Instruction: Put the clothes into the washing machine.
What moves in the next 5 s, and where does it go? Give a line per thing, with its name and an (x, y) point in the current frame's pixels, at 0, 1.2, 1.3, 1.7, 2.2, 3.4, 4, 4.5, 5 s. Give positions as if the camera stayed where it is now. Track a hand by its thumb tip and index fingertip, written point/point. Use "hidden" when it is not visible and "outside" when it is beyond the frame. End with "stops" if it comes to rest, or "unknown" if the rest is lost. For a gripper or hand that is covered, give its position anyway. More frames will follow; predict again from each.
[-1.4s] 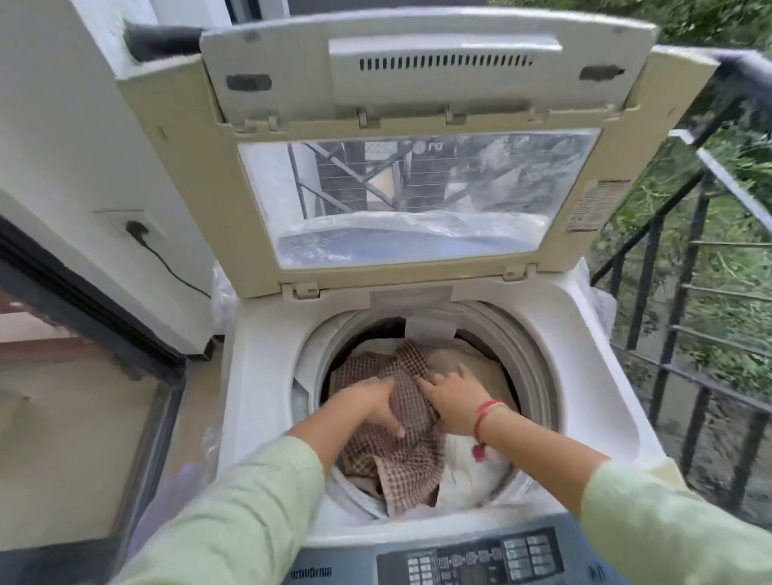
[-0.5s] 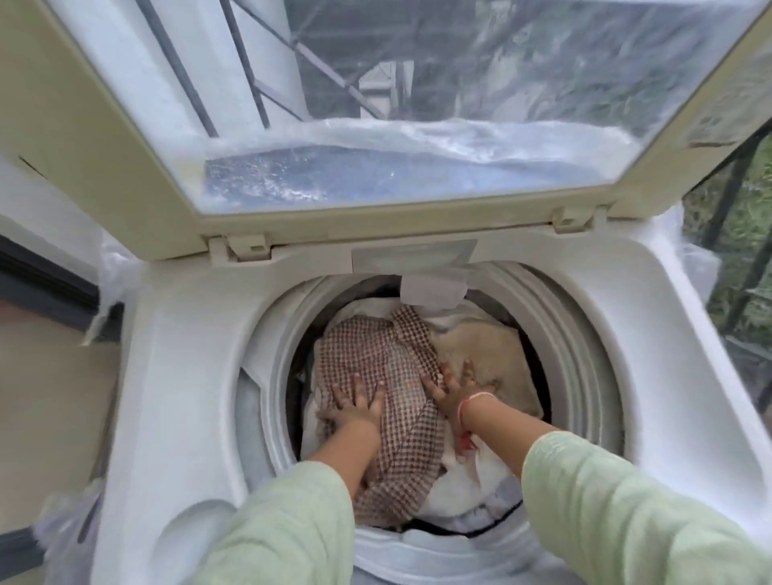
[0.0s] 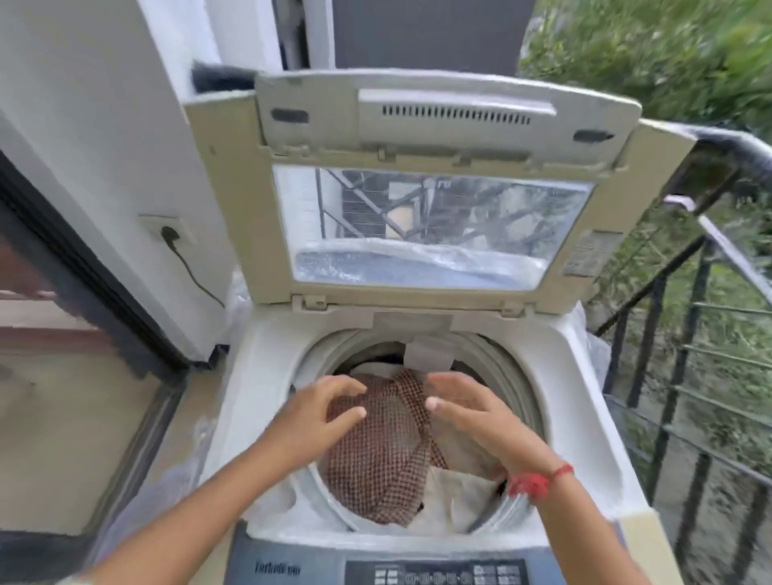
red patterned curtain with eyelets: hidden (100, 568) (100, 568) (192, 562) (125, 548) outside outside outside outside
left hand: (366, 409)/(370, 389) outside outside (121, 559)/(134, 548) (85, 576)/(97, 554) outside outside outside outside
right hand: (421, 405)/(420, 382) (91, 562)/(78, 564) (133, 549)/(126, 550) (187, 550)/(198, 552) (159, 515)/(158, 513) outside outside outside outside

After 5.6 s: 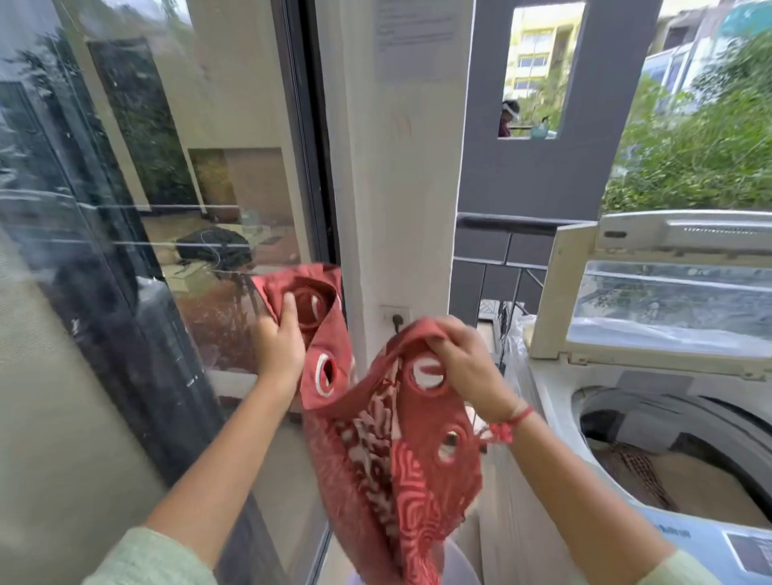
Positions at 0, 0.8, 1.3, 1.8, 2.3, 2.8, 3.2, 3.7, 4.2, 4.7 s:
red patterned curtain with eyelets: (384, 446) (421, 445) (362, 433) (387, 426) (404, 437) (432, 432) (485, 373) (694, 342) (671, 466) (612, 461)
left hand: (286, 294)/(296, 324) (376, 332)/(382, 319) (328, 301)/(339, 299) (364, 318)/(372, 337) (401, 348)/(388, 324) (429, 329)/(398, 323) (486, 468)/(430, 388) (626, 336)/(625, 324) (695, 436)/(677, 408) (513, 507)/(472, 447)
right hand: (421, 335)/(405, 344) (410, 338)/(419, 332) (401, 481)/(404, 467) (413, 300)/(389, 325) (427, 337)/(425, 341) (446, 358)/(446, 345) (532, 288)/(536, 285) outside (737, 440)/(738, 432) (529, 459)/(525, 434)

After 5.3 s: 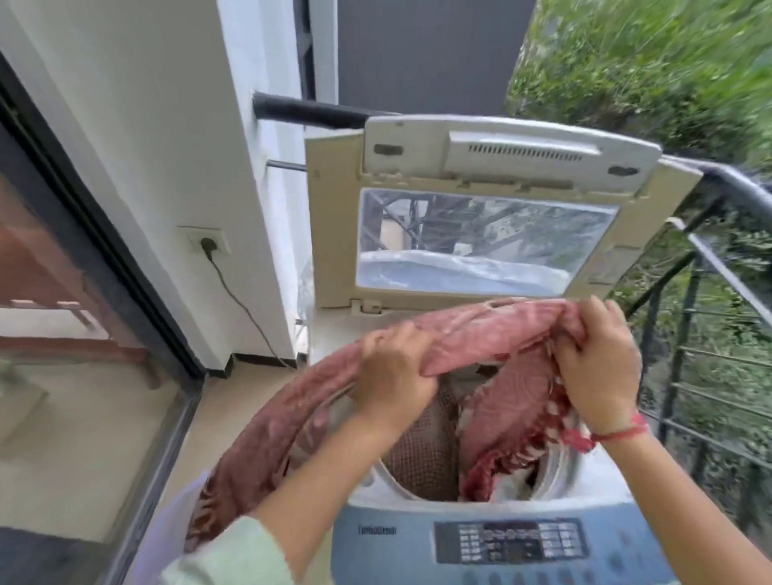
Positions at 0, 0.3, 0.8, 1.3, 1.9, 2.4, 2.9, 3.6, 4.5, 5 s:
red patterned curtain with eyelets: (446, 350) (415, 422) (398, 424) (439, 368) (343, 426) (374, 418) (360, 390) (376, 398) (462, 424) (449, 417)
left hand: (433, 364)/(442, 334) (393, 416)/(392, 385) (288, 504)/(272, 430) (429, 348)/(432, 330) (260, 476)/(237, 401) (274, 404)/(273, 396) (471, 447)/(463, 420) (312, 418)/(309, 399) (416, 404)/(416, 390) (434, 464)/(430, 398)
right hand: (566, 335)/(567, 328) (496, 452)/(484, 440) (291, 428)/(295, 396) (554, 317)/(555, 313) (346, 370)/(351, 338) (333, 406)/(308, 371) (496, 457)/(467, 418) (309, 402)/(303, 372) (487, 423)/(466, 360) (476, 452)/(460, 389)

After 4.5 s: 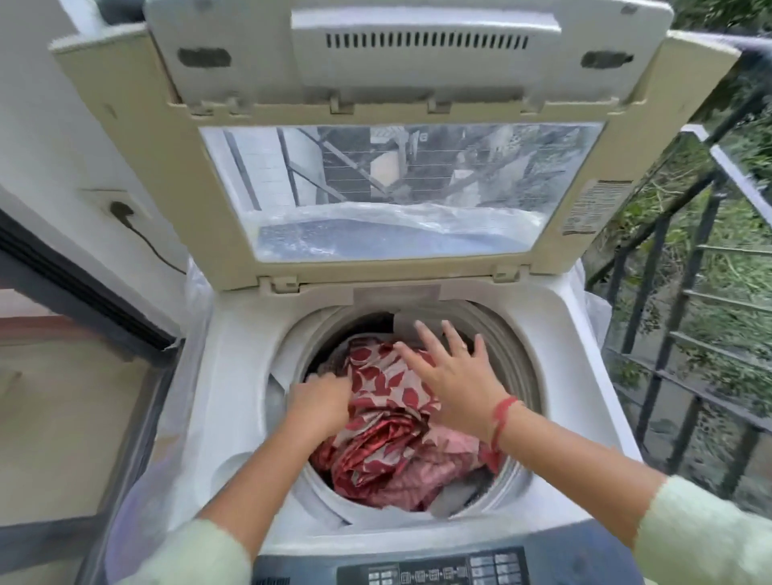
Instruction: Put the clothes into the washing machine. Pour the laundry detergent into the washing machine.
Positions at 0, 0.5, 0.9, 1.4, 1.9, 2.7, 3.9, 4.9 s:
red patterned curtain with eyelets: (392, 428) (393, 410) (394, 394) (386, 416) (384, 421) (388, 435) stops
left hand: (347, 400)/(351, 381) (382, 453)/(379, 380) (385, 435)/(376, 361) (387, 467)/(379, 385) (396, 429)/(389, 365) (405, 408)/(396, 370) outside (353, 383)/(356, 374)
right hand: (428, 419)/(404, 346) (432, 436)/(411, 368) (432, 402)/(411, 351) (434, 436)/(409, 376) (424, 440)/(418, 367) (427, 417)/(418, 378) outside (470, 398)/(464, 394)

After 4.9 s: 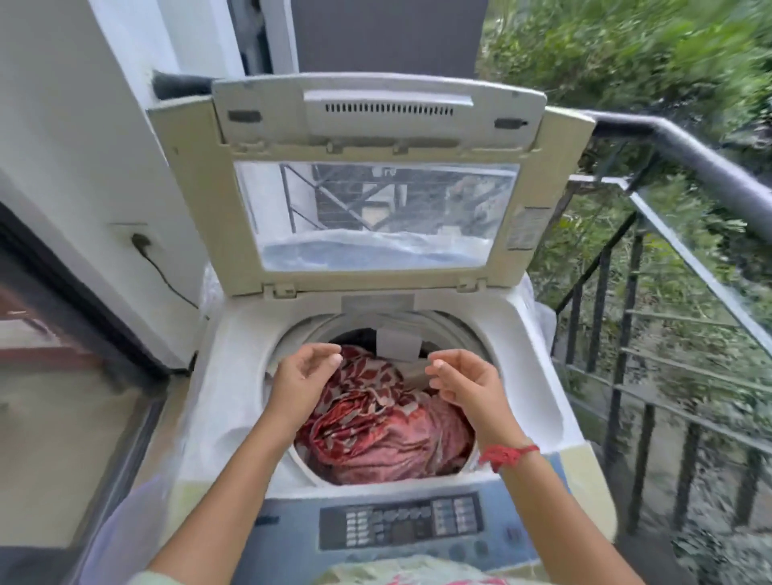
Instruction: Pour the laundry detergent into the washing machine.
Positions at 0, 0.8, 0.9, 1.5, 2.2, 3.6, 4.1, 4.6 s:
left hand: (340, 357)/(343, 351) (330, 287)/(366, 307) (332, 282)/(369, 301) (361, 321)/(361, 333) (210, 405)/(216, 393) unknown
right hand: (431, 363)/(426, 359) (427, 280)/(393, 302) (423, 282)/(390, 302) (391, 323)/(384, 328) (322, 356)/(319, 353) unknown

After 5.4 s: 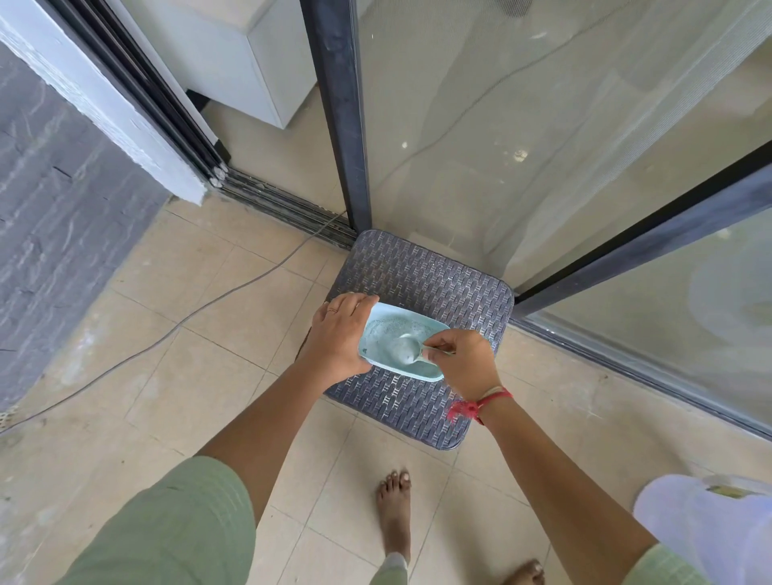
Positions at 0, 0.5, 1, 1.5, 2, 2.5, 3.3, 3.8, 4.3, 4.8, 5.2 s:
pale green detergent scoop: (411, 350) (428, 352) outside hidden hidden hidden hidden hidden hidden hidden hidden
left hand: (372, 361)/(374, 294) (375, 381)/(366, 297) (597, 488)/(577, 382) unknown
right hand: (427, 350)/(424, 344) (438, 357)/(440, 352) outside unknown

